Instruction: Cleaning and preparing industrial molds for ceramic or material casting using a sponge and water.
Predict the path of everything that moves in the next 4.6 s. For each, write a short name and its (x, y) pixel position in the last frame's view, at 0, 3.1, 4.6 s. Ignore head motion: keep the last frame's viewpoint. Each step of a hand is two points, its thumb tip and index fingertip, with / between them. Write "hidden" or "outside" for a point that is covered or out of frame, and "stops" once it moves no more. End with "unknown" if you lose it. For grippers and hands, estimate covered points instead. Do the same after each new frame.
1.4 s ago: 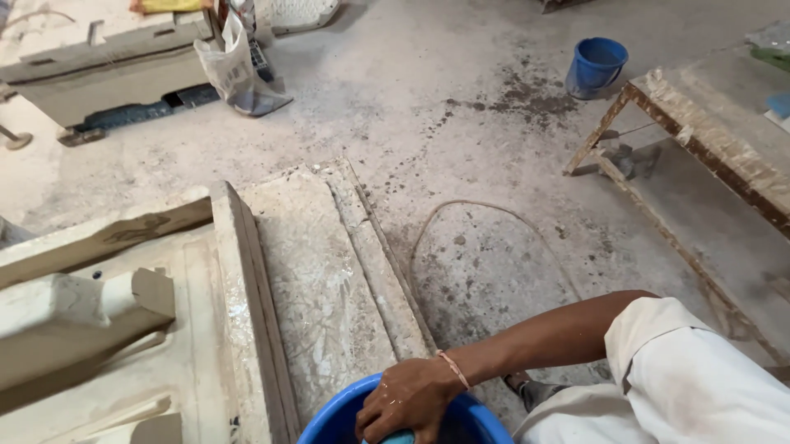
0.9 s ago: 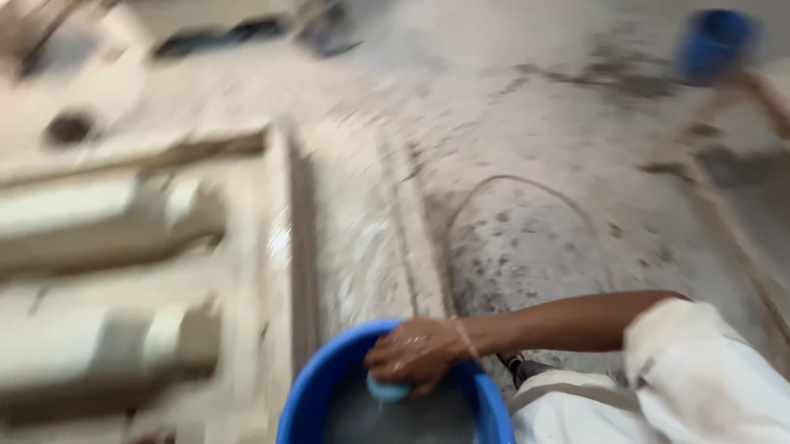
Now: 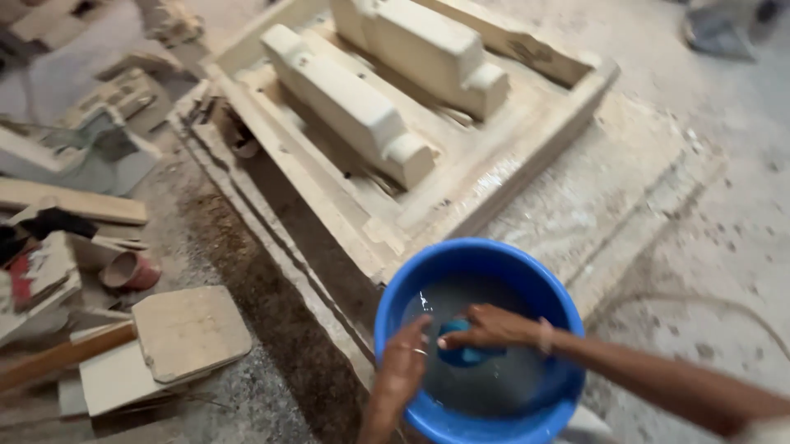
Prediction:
blue sponge: (459, 343) hidden outside
left hand: (421, 340)/(429, 323) (690, 118)/(682, 108) outside

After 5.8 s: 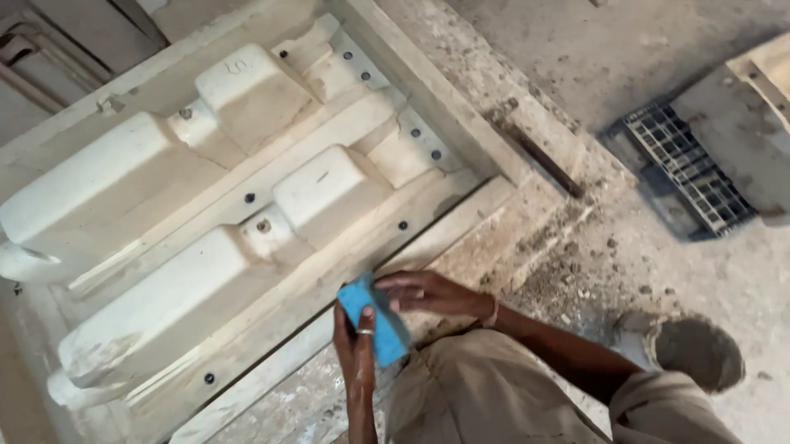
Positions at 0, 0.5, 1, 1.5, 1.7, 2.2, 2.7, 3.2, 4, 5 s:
blue sponge: (373, 321) (360, 266) (366, 244) (369, 244) (367, 245) (406, 184) (393, 89) (383, 100) (390, 111) (379, 119)
left hand: (370, 305)/(351, 286) (357, 257)/(331, 253) (366, 238)/(344, 238) (369, 237)/(347, 236) (365, 237)/(344, 236) (398, 188)/(380, 186) (349, 244)/(346, 243) (336, 229)/(336, 231) (332, 217)/(333, 217) (329, 202)/(332, 204)
right hand: (396, 299)/(381, 276) (399, 115)/(401, 106) (392, 101)/(393, 101) (405, 102)/(405, 103) (494, 47)/(493, 37) (410, 197)/(401, 165) (402, 101)/(395, 85) (393, 97)/(383, 88) (400, 107)/(392, 109) (385, 128)/(380, 113)

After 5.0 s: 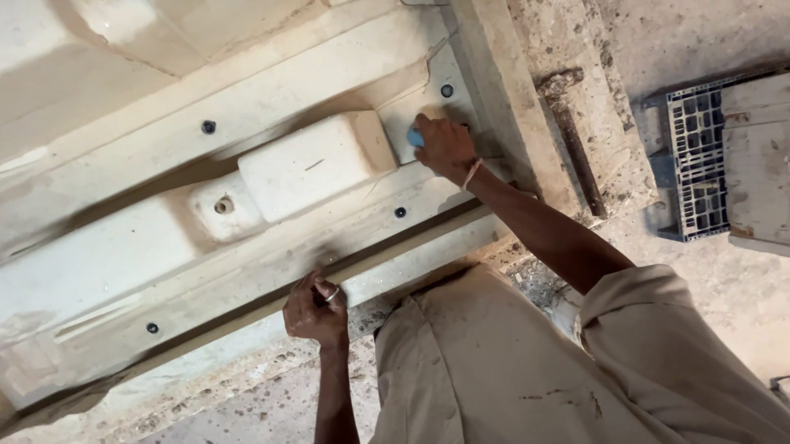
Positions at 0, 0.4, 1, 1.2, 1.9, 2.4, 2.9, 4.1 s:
blue sponge: (417, 136) (424, 220) (442, 155) (475, 149) (511, 165) (514, 159) (475, 107) (449, 69)
left hand: (314, 275)/(318, 269) (316, 266)/(319, 263) (313, 269)/(315, 264) (314, 266)/(317, 264) (314, 260)/(316, 253) (314, 263)/(316, 257) (315, 268)/(319, 261) (320, 260)/(324, 254)
right hand: (421, 152)/(421, 128) (436, 235)/(419, 207) (458, 153)/(441, 153) (487, 154)/(475, 149) (501, 142)/(500, 127) (508, 155)/(510, 149) (467, 112)/(485, 83) (448, 92)/(458, 63)

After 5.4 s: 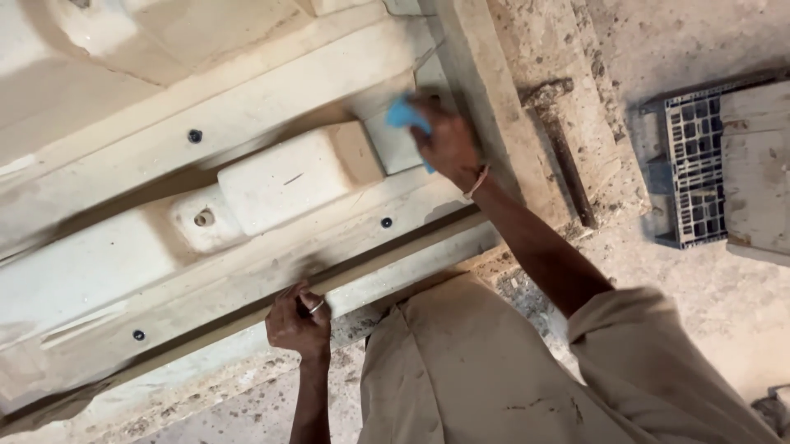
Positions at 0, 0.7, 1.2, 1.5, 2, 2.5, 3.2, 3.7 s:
blue sponge: (409, 120) (409, 99) (414, 79) (422, 98) (402, 92) outside (394, 48) (390, 18)
left hand: (299, 287)/(303, 283) (305, 289)/(309, 288) (302, 290)/(306, 288) (302, 285)/(308, 285) (301, 287)/(307, 291) (308, 296)/(310, 293) (313, 299)/(316, 294) (314, 301)/(314, 293)
right hand: (414, 124)/(409, 99) (420, 106)/(412, 80) (422, 82)/(417, 53) (430, 96)/(425, 74) (402, 91)/(397, 62) (417, 3)/outside (398, 13)/(398, 8) (396, 30)/outside

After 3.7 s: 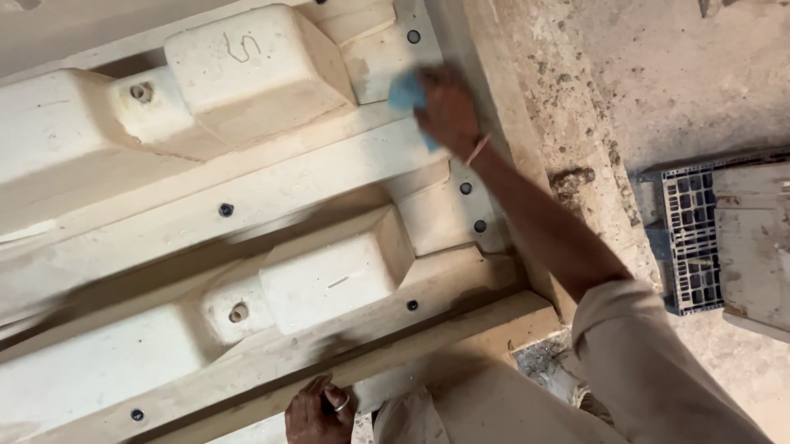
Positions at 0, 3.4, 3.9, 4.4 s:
blue sponge: (412, 99) (536, 440) outside outside
right hand: (417, 109)/(420, 68) outside/(559, 436) outside outside

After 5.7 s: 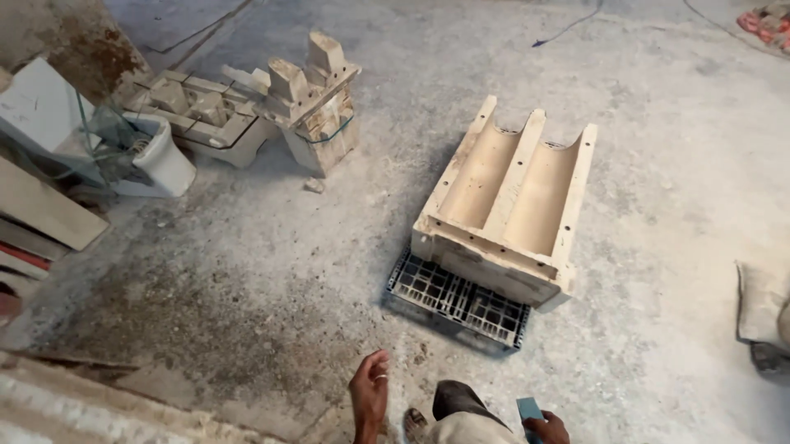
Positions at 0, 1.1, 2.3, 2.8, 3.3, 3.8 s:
blue sponge: (531, 413) (402, 127) (91, 70) outside outside outside
left hand: (381, 373)/(383, 354) (352, 159)/(345, 149) (92, 66)/(87, 82) outside outside outside
right hand: (524, 418)/(536, 413) (401, 119)/(399, 126) (100, 61)/(87, 73) outside outside outside

